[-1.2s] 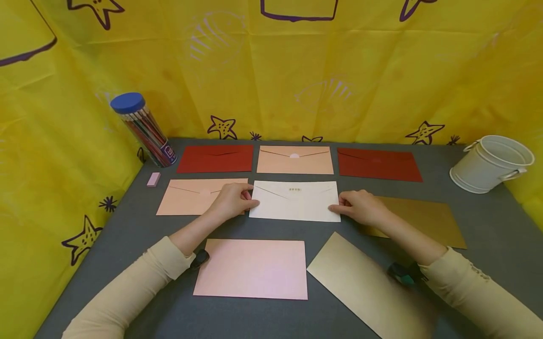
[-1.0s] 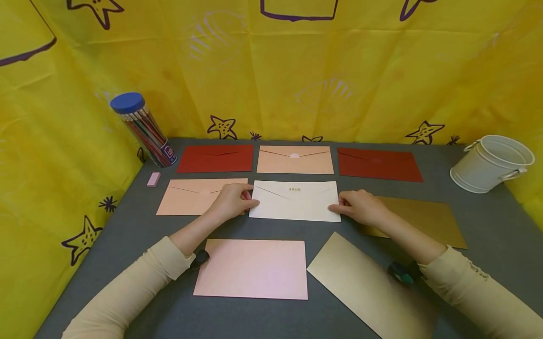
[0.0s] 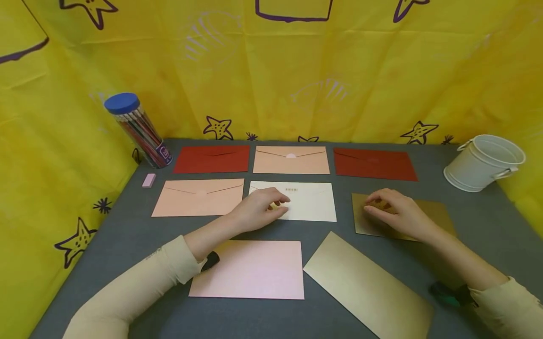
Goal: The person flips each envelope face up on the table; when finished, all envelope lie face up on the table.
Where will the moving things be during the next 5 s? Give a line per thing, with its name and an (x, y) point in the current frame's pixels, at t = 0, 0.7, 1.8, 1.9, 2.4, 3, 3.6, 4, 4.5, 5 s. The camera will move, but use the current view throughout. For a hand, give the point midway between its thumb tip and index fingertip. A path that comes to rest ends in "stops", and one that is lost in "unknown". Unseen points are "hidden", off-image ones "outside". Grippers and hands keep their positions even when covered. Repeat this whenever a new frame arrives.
gold envelope: (405, 218) (405, 218) (407, 217) (408, 216) (418, 203) (413, 204) (405, 202) (396, 205) (391, 207) (389, 210)
left hand: (285, 206) (355, 224) (364, 225) (365, 223) (370, 198) (359, 201) (354, 202) (349, 198) (347, 207) (346, 204)
right hand: (366, 209) (423, 224) (434, 225) (436, 224) (450, 213) (447, 215) (448, 213) (440, 205) (433, 209) (429, 211)

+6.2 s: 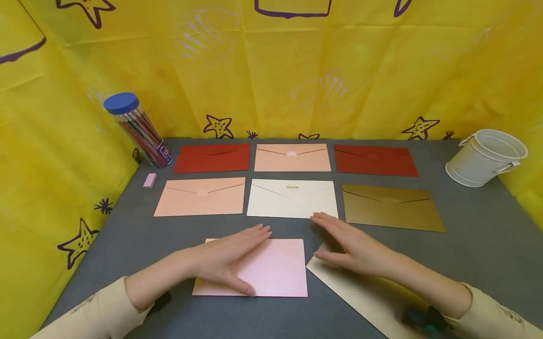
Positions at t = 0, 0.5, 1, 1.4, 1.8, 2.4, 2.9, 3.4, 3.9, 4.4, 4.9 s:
pink envelope: (253, 266) (251, 267) (250, 264) (242, 250) (242, 242) (213, 238) (188, 251) (182, 254) stops
left hand: (260, 262) (217, 274) (211, 275) (195, 253) (189, 241) (162, 223) (146, 231) (143, 236) (143, 236) (150, 232) (249, 231)
right hand: (312, 237) (289, 277) (287, 274) (280, 258) (282, 250) (251, 226) (227, 239) (222, 240) (221, 240) (232, 234) (281, 234)

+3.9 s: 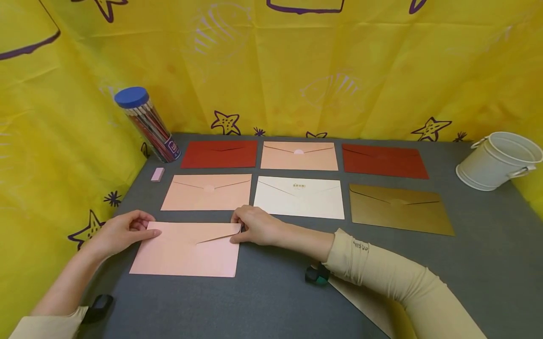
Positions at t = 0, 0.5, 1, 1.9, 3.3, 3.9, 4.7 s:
gold envelope: (373, 292) (373, 292) (373, 292) (350, 280) (317, 261) stops
left hand: (151, 230) (158, 226) (256, 228) (306, 265) (275, 265) (274, 268) (272, 274)
right hand: (227, 236) (238, 231) (287, 232) (325, 274) (347, 276) (352, 278) (359, 279)

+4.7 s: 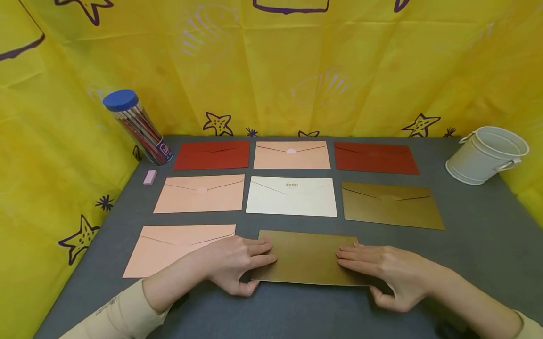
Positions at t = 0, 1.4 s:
gold envelope: (310, 258) (293, 247)
left hand: (265, 274) (248, 230)
right hand: (351, 276) (329, 236)

